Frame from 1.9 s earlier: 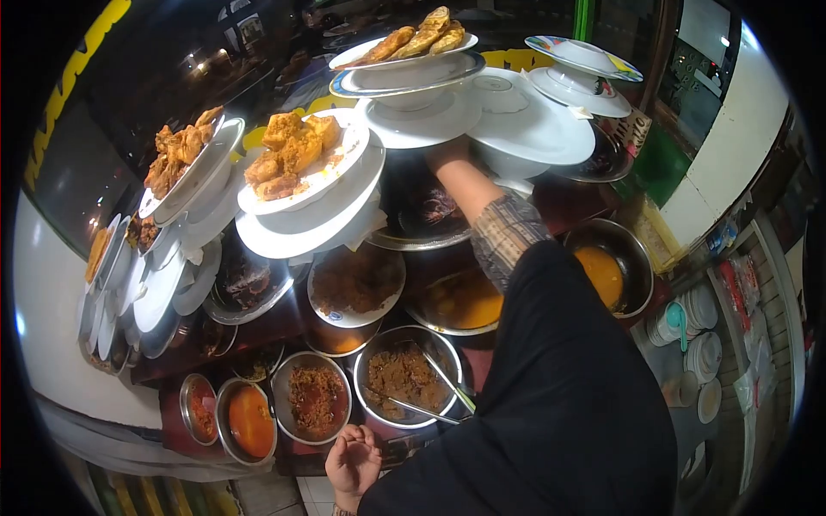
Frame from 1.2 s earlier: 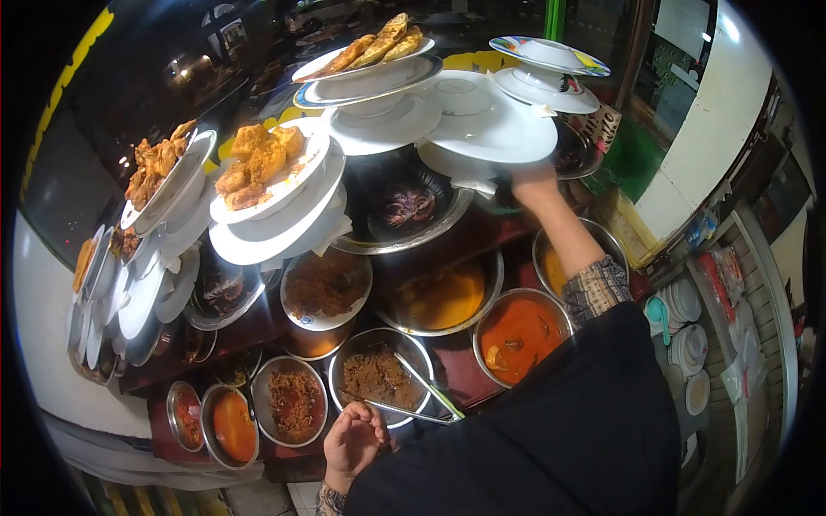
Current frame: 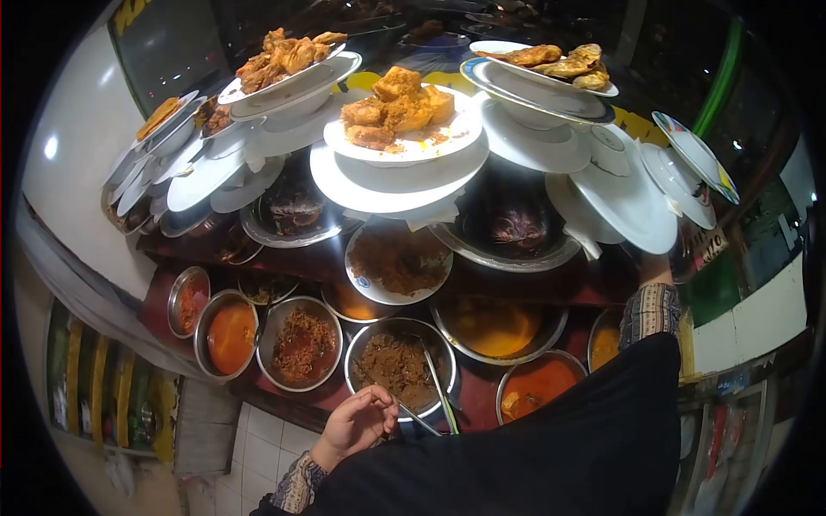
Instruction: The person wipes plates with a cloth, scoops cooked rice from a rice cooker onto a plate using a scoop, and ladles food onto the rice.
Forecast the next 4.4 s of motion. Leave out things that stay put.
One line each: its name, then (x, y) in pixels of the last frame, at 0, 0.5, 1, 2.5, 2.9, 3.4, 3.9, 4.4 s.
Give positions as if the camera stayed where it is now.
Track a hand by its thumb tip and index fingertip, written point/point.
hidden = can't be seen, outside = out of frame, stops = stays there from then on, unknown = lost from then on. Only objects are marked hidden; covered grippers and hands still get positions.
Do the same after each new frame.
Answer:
green checked cloth: hidden hidden (616, 379) (700, 198) (707, 201) (702, 200) (702, 198) (714, 217)
left hand: (364, 395)/(383, 401) (333, 395)/(350, 407) (306, 390)/(319, 407) (464, 448)/(483, 453) (471, 451)/(489, 457) (472, 443)/(487, 447) (461, 438)/(480, 441) (460, 433)/(478, 438)
right hand: (643, 199)/(649, 186) (635, 228)/(639, 207) (614, 409)/(623, 379) (718, 177)/(714, 180) (726, 187)/(722, 188) (723, 183)/(721, 189) (723, 180)/(719, 184) (738, 192)/(734, 207)

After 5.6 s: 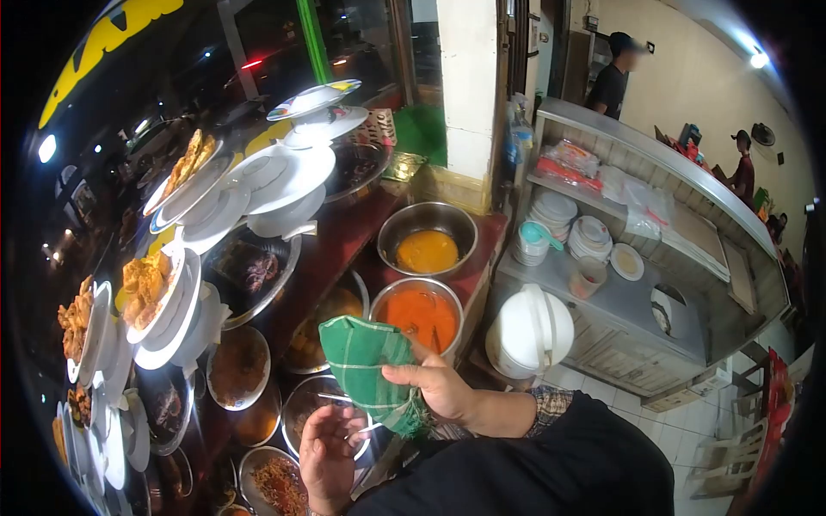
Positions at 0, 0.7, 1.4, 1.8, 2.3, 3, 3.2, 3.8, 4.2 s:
green checked cloth: (372, 370) (475, 420) (604, 409) (619, 454) (655, 484) outside outside (691, 453) (695, 417)
left hand: (317, 446)/(327, 408) (483, 470)/(472, 442) (615, 442)/(620, 421) (622, 482)/(627, 461) (656, 507)/(665, 491) outside outside (695, 454)/(700, 447) (699, 406)/(702, 401)
right hand: (386, 369)/(369, 340) (518, 419)/(495, 403) (651, 415)/(642, 398) (656, 463)/(652, 447) (682, 500)/(682, 484) outside outside/(705, 514) (717, 460)/(715, 447) (717, 415)/(713, 406)

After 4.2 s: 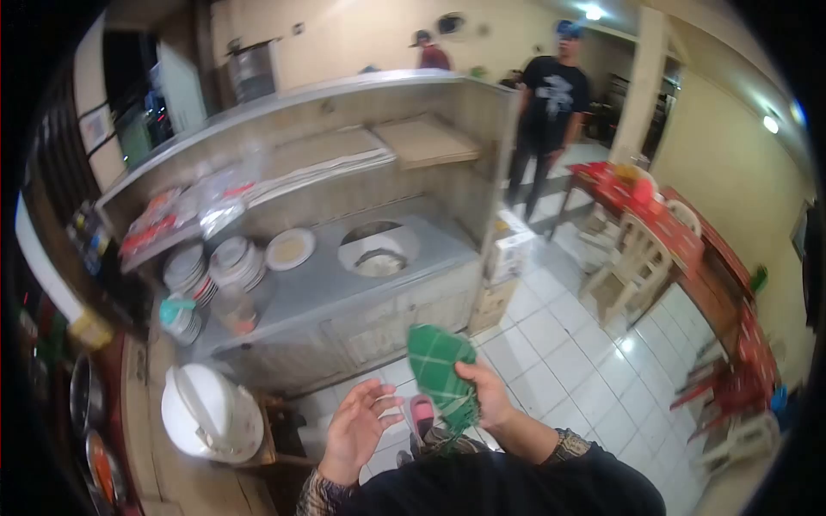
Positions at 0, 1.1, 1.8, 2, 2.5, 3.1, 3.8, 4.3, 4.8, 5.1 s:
green checked cloth: (444, 373) (305, 272) (314, 292) (305, 290) (309, 273) (303, 278) (303, 278) hidden hidden hidden
white plate with beige center: (290, 248) (290, 248) hidden hidden hidden (268, 265) (194, 439) (183, 477) (163, 451) (175, 439)
white rice cooker lid: (203, 410) (203, 410) (203, 410) (203, 410) (203, 410) (203, 410) (203, 410) (189, 409) (155, 372) (140, 333)
left hand: (355, 404)/(377, 380) (255, 264)/(261, 264) (286, 283)/(284, 278) (285, 285)/(283, 279) (280, 280)/(279, 270) (250, 280)/(253, 281) (203, 493)/(205, 479) (202, 506)/(204, 512) (186, 489)/(184, 495) (198, 477)/(197, 483)
right hand: (456, 364)/(441, 350) (290, 251)/(290, 247) (302, 287)/(303, 273) (297, 277)/(300, 268) (311, 254)/(311, 245) (301, 237)/(297, 230) (176, 401)/(168, 399) (197, 435)/(192, 427) (130, 360)/(133, 362) (115, 294)/(119, 310)

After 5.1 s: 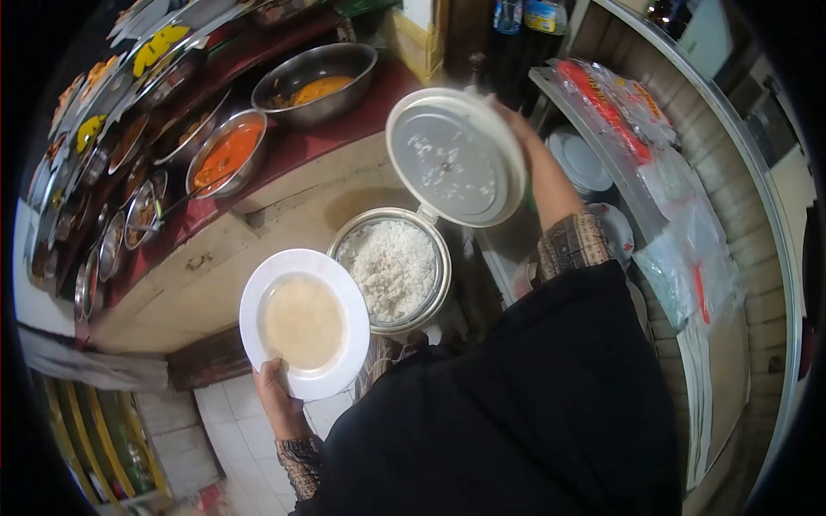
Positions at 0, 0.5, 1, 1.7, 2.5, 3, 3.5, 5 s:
white plate with beige center: (305, 324) (311, 339) (296, 355) (273, 360) (263, 358) (273, 347) (277, 341) (270, 341)
teal rice scoop: (519, 168) (532, 169) (545, 169) (428, 246) (402, 237) (411, 255) (381, 278) (408, 261)
left hand: (275, 361)/(269, 347) (291, 383)/(283, 367) (272, 389)/(268, 376) (254, 377)/(255, 365) (247, 375)/(248, 363) (255, 368)/(256, 358) stops
right hand: (492, 92)/(470, 107) (511, 150)/(512, 143) (549, 178)/(555, 169) (445, 251)/(448, 241) (417, 232)/(416, 220) (433, 257)/(428, 242) (397, 285)/(398, 260) (422, 273)/(426, 270)

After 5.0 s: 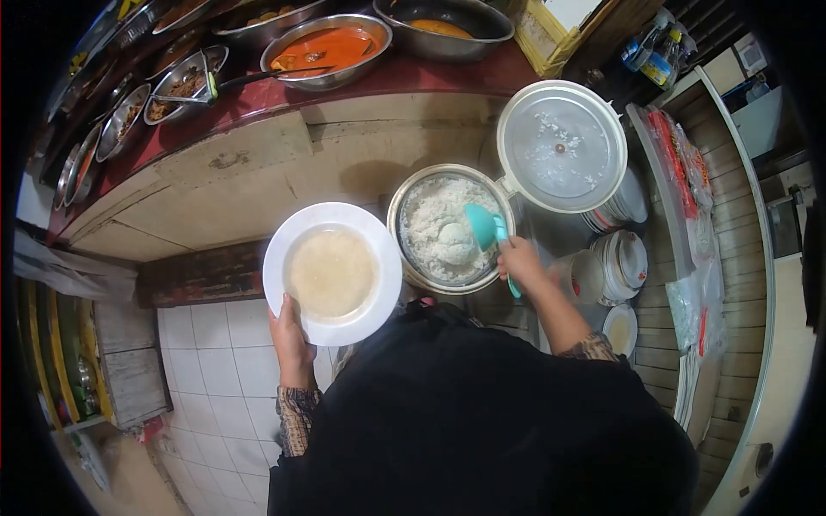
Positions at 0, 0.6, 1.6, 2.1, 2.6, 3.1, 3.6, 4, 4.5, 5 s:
white plate with beige center: (333, 273) (325, 277) (391, 252) (417, 231) (400, 227) (423, 242) (416, 254) (414, 274) (389, 274) (314, 305)
teal rice scoop: (483, 226) (459, 239) (489, 229) (422, 235) (436, 219) (427, 243) (422, 249) (413, 284) (422, 259) (655, 164)
mound of cooked rice: hidden hidden (471, 223) (411, 221) (393, 230) (404, 240) (414, 273) (389, 291) (387, 284) (317, 313)
left hand: (288, 296)/(287, 282) (281, 298)/(280, 286) (343, 255)/(346, 248) (363, 227)/(378, 221) (341, 226)/(356, 219) (364, 225)/(379, 223) (359, 236)/(372, 234) (357, 255)/(370, 252) (327, 265)/(347, 258) (251, 319)/(270, 304)
right hand: (499, 242)/(498, 240) (459, 248)/(452, 243) (496, 256)/(495, 261) (448, 255)/(462, 251) (475, 243)/(486, 227) (468, 268)/(469, 248) (461, 256)/(469, 240) (443, 303)/(455, 288) (461, 299)/(475, 280) (632, 170)/(638, 173)

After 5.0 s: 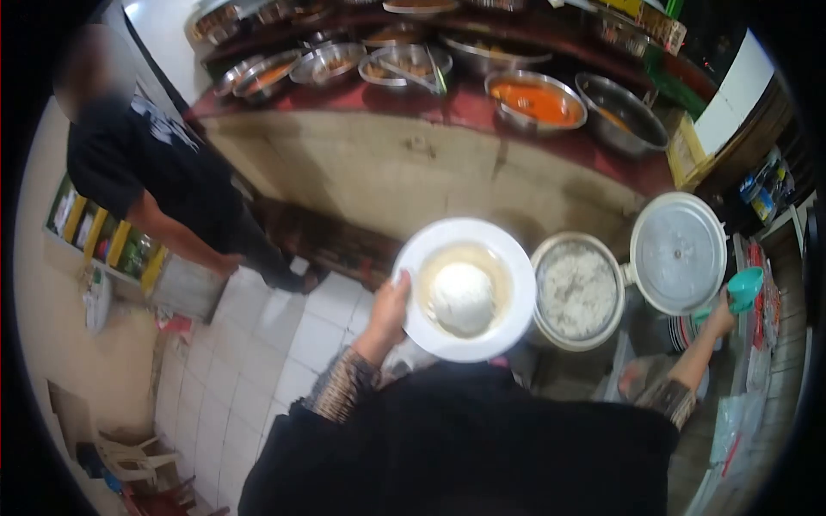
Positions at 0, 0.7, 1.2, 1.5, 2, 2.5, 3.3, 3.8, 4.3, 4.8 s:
white plate with beige center: (463, 289) (446, 281) (435, 285) (448, 289) (531, 301) (601, 301) (601, 304) (489, 309) (384, 320) (359, 258)
white rice cooker lid: (679, 254) (642, 255) (581, 280) (585, 286) stops
teal rice scoop: (742, 289) (656, 321) (547, 341) (546, 337) (679, 348) (696, 394) (694, 384) stops
mound of cooked rice: (462, 297) (443, 290) (433, 293) (442, 297) (524, 307) (596, 306) (598, 312) (484, 320) (377, 330) (350, 265)
small white saucer: hidden (677, 291) (677, 291) (677, 291) (677, 291) (677, 291) (675, 294) (572, 205) (326, 245) (295, 221)
left hand: (405, 272)/(422, 271) (381, 268)/(403, 264) (369, 271)/(392, 268) (380, 271)/(404, 269) (485, 266)/(498, 271) (578, 268)/(579, 273) (566, 278)/(553, 256) (433, 263)/(439, 244) (318, 271)/(338, 264) (302, 242)/(315, 238)
right hand: (724, 288)/(727, 293) (660, 325)/(671, 319) (569, 343)/(573, 345) (574, 343)/(578, 332) (667, 373)/(677, 371) (692, 407)/(694, 409) (684, 308)/(687, 311) (602, 216)/(604, 193) (341, 229)/(342, 208) (427, 103)/(440, 83)

